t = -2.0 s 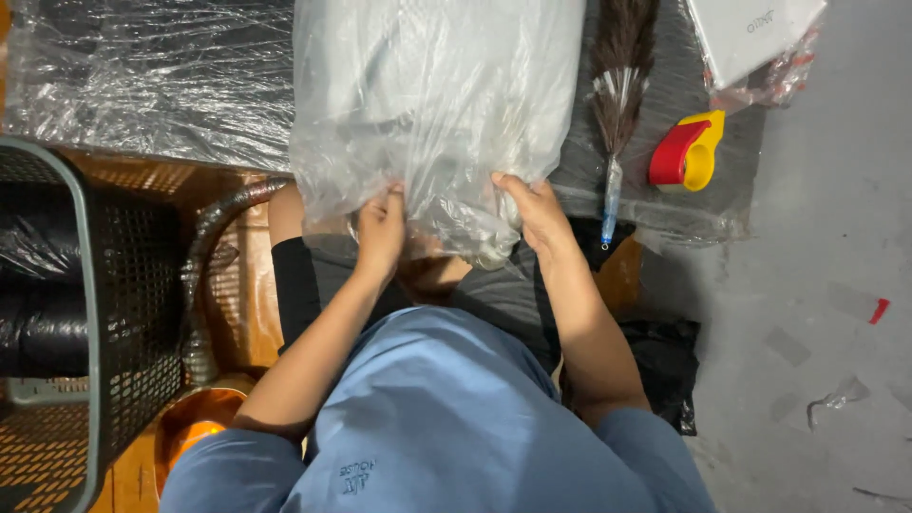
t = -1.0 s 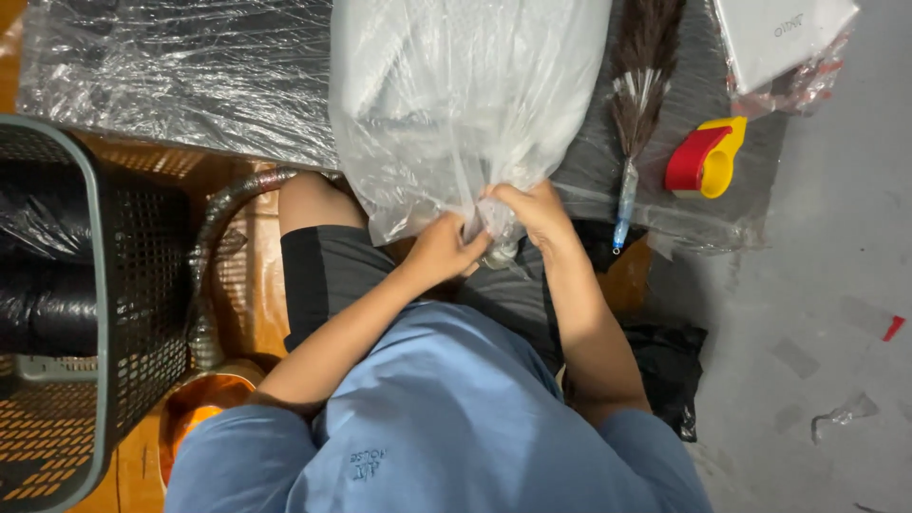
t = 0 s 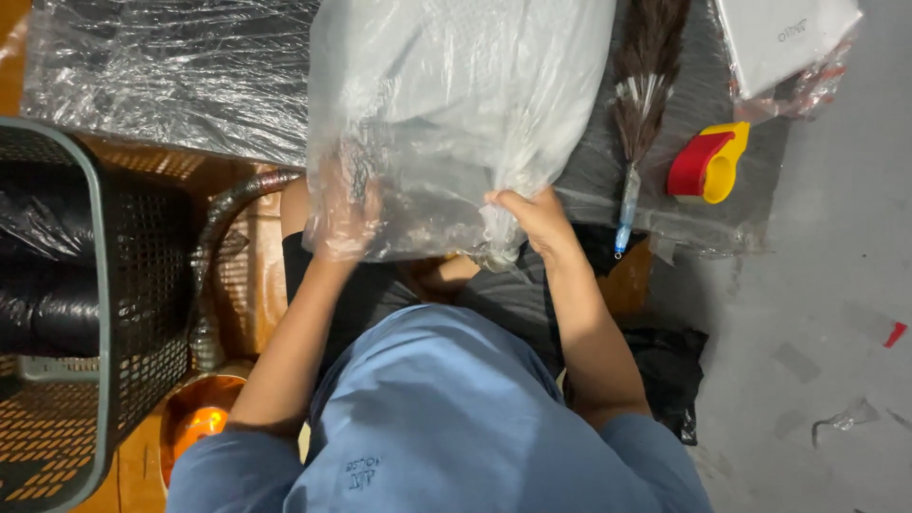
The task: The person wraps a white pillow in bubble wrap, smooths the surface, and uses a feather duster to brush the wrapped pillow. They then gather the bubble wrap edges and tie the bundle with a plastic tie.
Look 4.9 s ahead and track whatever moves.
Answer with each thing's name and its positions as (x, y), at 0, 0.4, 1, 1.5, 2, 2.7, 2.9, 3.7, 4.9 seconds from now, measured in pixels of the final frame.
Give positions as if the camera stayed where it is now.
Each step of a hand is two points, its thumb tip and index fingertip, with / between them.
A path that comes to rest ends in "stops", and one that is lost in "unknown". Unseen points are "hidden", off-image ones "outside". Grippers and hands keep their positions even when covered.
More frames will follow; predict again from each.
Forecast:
white pillow in a clear plastic bag: (459, 100) (461, 100) (460, 99) (460, 94) (473, 60) (480, 41) (482, 39) (485, 30) (478, 22)
left hand: (374, 174)/(371, 167) (358, 212)/(324, 181) (373, 201)/(362, 184) (293, 177)/(270, 165) (421, 154)/(396, 152) (424, 138)/(417, 145) (446, 171)/(433, 161) (459, 181)/(445, 168) (446, 237)/(423, 234)
right hand: (482, 193)/(511, 170) (482, 194)/(509, 168) (482, 192)/(510, 167) (482, 191)/(510, 167) (477, 189)/(506, 165) (466, 183)/(495, 173) (464, 182)/(495, 173) (456, 172)/(489, 167) (415, 210)/(432, 191)

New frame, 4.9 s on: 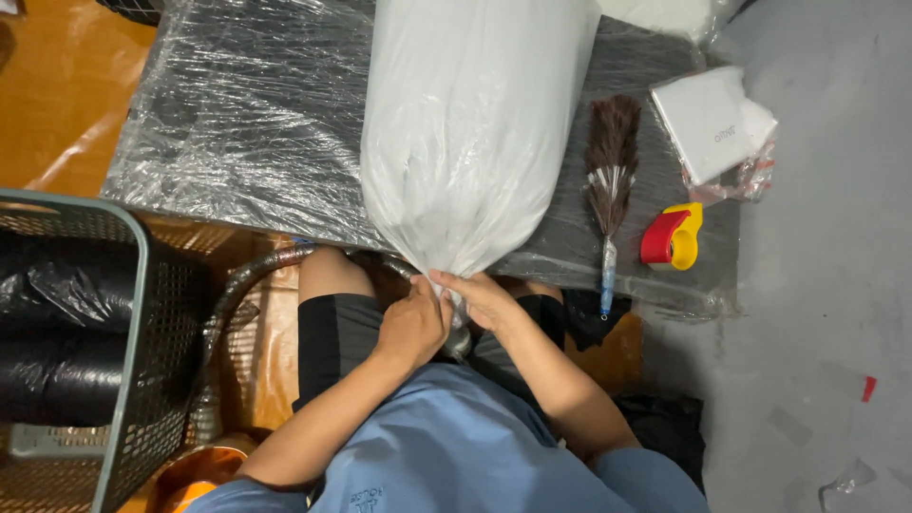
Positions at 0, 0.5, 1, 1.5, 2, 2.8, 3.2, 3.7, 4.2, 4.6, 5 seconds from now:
white pillow in a clear plastic bag: (473, 128) (472, 128) (462, 128) (435, 166) (448, 180) (471, 144) (434, 167) (458, 182) (452, 167) (459, 139) (457, 134)
left hand: (448, 298)/(427, 297) (450, 299)/(426, 293) (316, 344)/(304, 335) outside outside (249, 469)/(212, 489) (402, 181)/(371, 147) (486, 134)/(457, 81) (475, 135)/(446, 83) (478, 170)/(437, 118) (468, 171)/(436, 124)
right hand: (422, 273)/(436, 259) (413, 267)/(411, 273) (429, 265)/(434, 275) (434, 260)/(449, 275) (454, 253)/(467, 269) (431, 283)/(440, 289) (414, 302)/(424, 314) (420, 307)/(427, 325) (417, 310)/(425, 326) (415, 306)/(420, 319) (412, 307)/(417, 318)

